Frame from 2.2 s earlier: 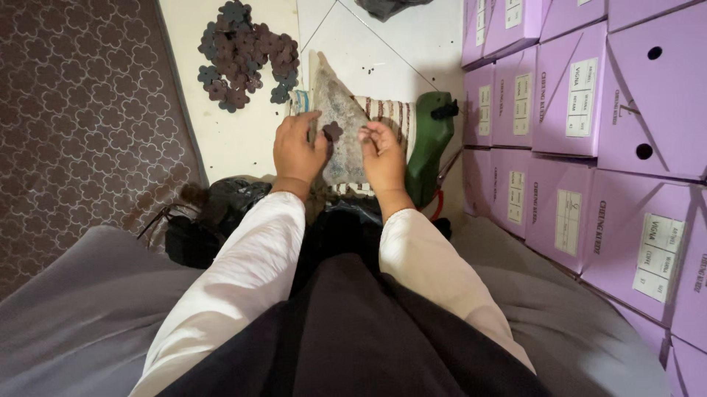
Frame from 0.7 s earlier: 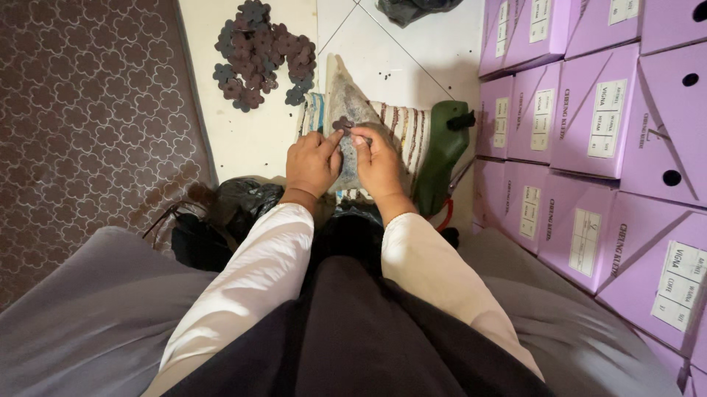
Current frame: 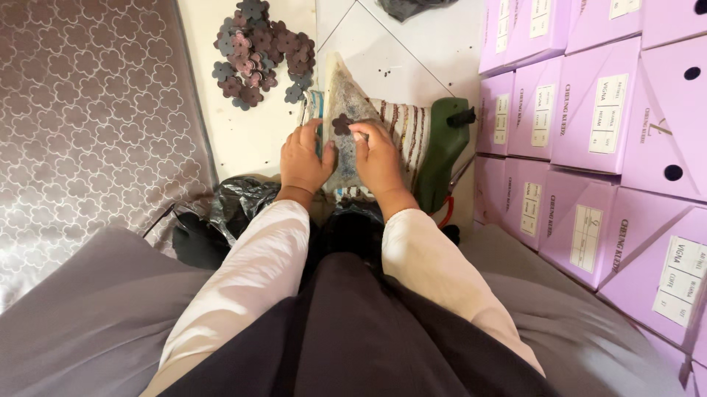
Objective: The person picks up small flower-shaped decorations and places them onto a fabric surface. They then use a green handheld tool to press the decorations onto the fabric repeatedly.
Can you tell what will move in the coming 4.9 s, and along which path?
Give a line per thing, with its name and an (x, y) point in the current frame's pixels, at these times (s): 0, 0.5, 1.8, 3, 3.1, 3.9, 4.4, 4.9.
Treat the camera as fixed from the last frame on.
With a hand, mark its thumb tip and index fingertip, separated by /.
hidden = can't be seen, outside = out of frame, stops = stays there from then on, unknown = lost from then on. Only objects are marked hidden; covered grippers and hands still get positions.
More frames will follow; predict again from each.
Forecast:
thin metal hole punch: (353, 131) (353, 129) (349, 130) (344, 123) (343, 122) (348, 125) (346, 125) (349, 117)
left hand: (330, 144)/(320, 119) (338, 153)/(340, 127) (333, 134)/(331, 122) (345, 133)/(335, 105) (344, 133)/(335, 105) (327, 136)/(316, 109) (346, 130)/(349, 109) (349, 122)/(349, 111)
right hand: (356, 135)/(353, 126) (358, 132)/(356, 125) (355, 134)/(350, 126) (348, 133)/(343, 126) (347, 132)/(342, 126) (349, 129)/(348, 119) (345, 129)/(348, 120) (433, 148)/(461, 155)

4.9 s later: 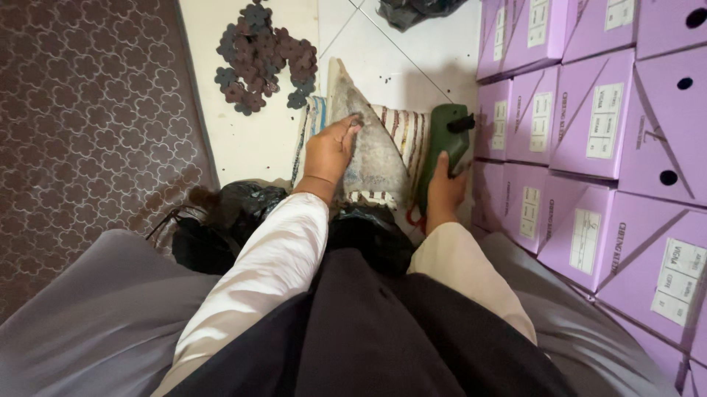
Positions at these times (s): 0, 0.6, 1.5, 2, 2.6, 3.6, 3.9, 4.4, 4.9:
green plastic shoe last: (444, 149) (453, 139) (402, 98) (390, 107) (375, 122) (365, 123) (382, 103) (371, 102) (374, 102)
right hand: (438, 152)/(466, 159) (424, 151)/(445, 156) (363, 139)/(403, 106) (356, 151)/(390, 115) (355, 163)/(381, 122) (359, 160)/(386, 121) (361, 151)/(396, 111) (353, 151)/(388, 110) (354, 150)/(391, 112)

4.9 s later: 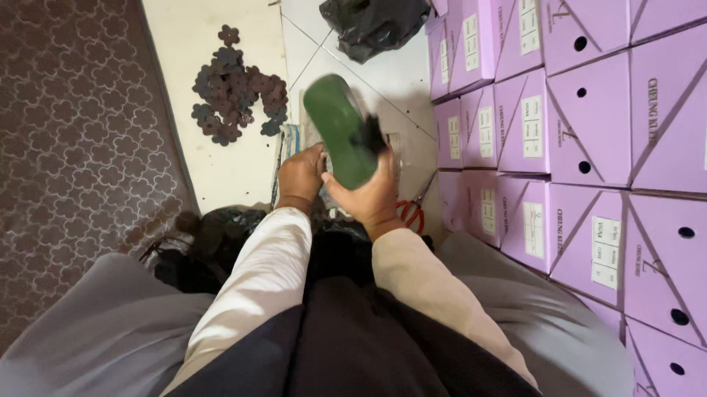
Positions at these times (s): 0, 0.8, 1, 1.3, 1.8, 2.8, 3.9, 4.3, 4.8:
green plastic shoe last: (342, 135) (357, 151) (402, 158) (404, 170) stops
thin metal hole punch: (324, 153) (323, 151) (324, 150) (322, 152) (322, 152) (321, 154) (322, 137) stops
brown leather flower cutout: hidden hidden hidden hidden hidden (317, 153) (312, 127) stops
left hand: (322, 156)/(321, 152) (321, 154)/(321, 153) (325, 152)/(323, 147) (323, 156)/(323, 147) (316, 159)/(316, 137) (311, 154)/(311, 152) (309, 133)/(306, 126) stops
right hand: (328, 180)/(358, 142) (348, 180)/(377, 149) (384, 180)/(409, 169) (388, 179)/(428, 173) (322, 159)/(314, 146) (331, 162)/(324, 151) (329, 152)/(328, 141) (334, 146)/(335, 136) (332, 152)/(334, 148)

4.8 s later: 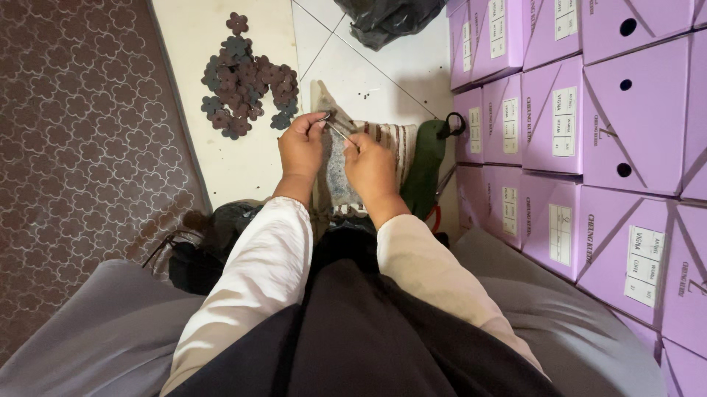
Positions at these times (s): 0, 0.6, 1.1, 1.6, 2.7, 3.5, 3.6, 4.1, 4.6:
green plastic shoe last: (425, 165) (425, 165) (425, 165) (425, 165) (425, 165) (426, 160) (426, 151) (342, 147) (347, 137)
brown leather flower cutout: (329, 116) (330, 121) (330, 120) (336, 139) hidden hidden hidden hidden hidden
left hand: (320, 123)/(322, 116) (320, 128)/(324, 120) (330, 130)/(326, 122) (335, 144)/(333, 134) (333, 149)/(334, 132) (338, 147)/(339, 139) (339, 145)/(340, 138) (334, 146)/(332, 149) (336, 144)/(336, 142)
right hand: (347, 142)/(349, 139) (346, 141)/(347, 149) (350, 135)/(353, 133) (350, 147)/(352, 142) (332, 154)/(339, 135) (403, 175)/(436, 176) (399, 166)/(430, 157) (341, 186)/(373, 138) (344, 179)/(378, 133)

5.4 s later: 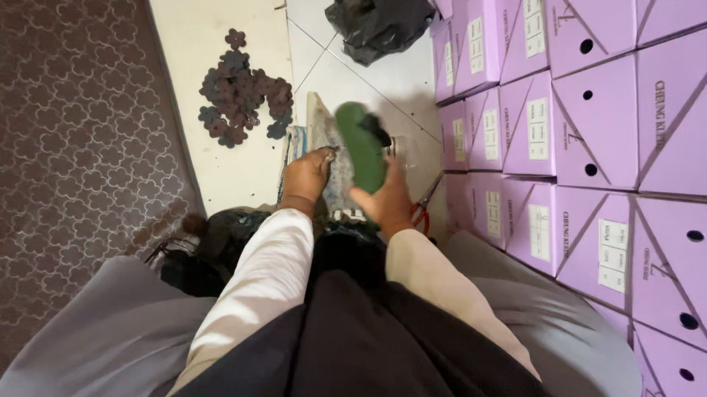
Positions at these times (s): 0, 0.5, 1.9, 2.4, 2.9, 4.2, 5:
green plastic shoe last: (363, 152) (401, 166) stops
thin metal hole punch: (330, 154) (331, 155) (331, 153) (335, 134) (340, 140) (332, 148) (353, 163)
brown leather flower cutout: hidden hidden (327, 144) (325, 125) (329, 129) (319, 126) hidden
left hand: (328, 157)/(331, 152) (329, 162)/(331, 153) (317, 145)/(318, 144) (319, 130)/(319, 126) (326, 137)/(325, 132) (313, 137)/(304, 130) (262, 108)/(252, 106)
right hand: (352, 189)/(380, 157) (394, 168)/(431, 157) (338, 157)/(335, 149) (344, 143)/(350, 133) (349, 145)/(352, 150) (341, 151)/(349, 167) (356, 161)/(352, 181)

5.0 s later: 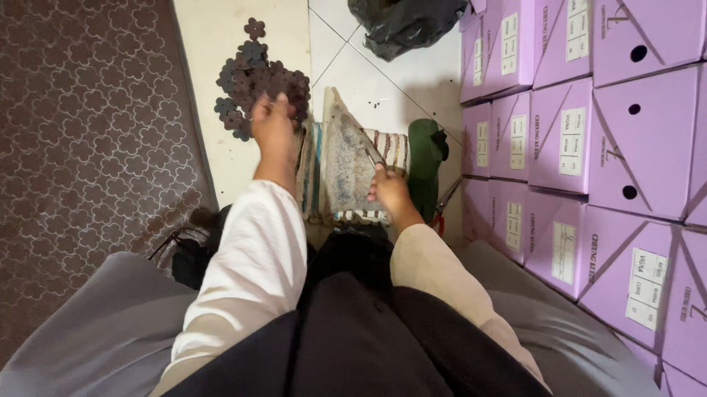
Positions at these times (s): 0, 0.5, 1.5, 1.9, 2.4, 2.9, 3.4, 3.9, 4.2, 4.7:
thin metal hole punch: (372, 158) (368, 151) (371, 155) (372, 154) (372, 150) (376, 162) (368, 157) (352, 153) stops
brown leather flower cutout: hidden hidden hidden hidden (329, 163) (330, 137) (334, 152) stops
left hand: (282, 97)/(272, 95) (355, 216)/(354, 221) (341, 247)/(344, 239) (336, 243)/(339, 237) (324, 168)/(327, 159) (320, 143)/(322, 137) (328, 162)/(324, 140) (330, 164)/(331, 145) (337, 165)/(327, 147) (337, 166)/(334, 146)
right hand: (375, 156)/(369, 176) (369, 151)/(364, 168) (371, 152)/(367, 169) (372, 150)/(368, 167) (370, 151)/(367, 151) (371, 159)/(370, 157) (365, 160)/(368, 154) (359, 159)/(356, 155) stops

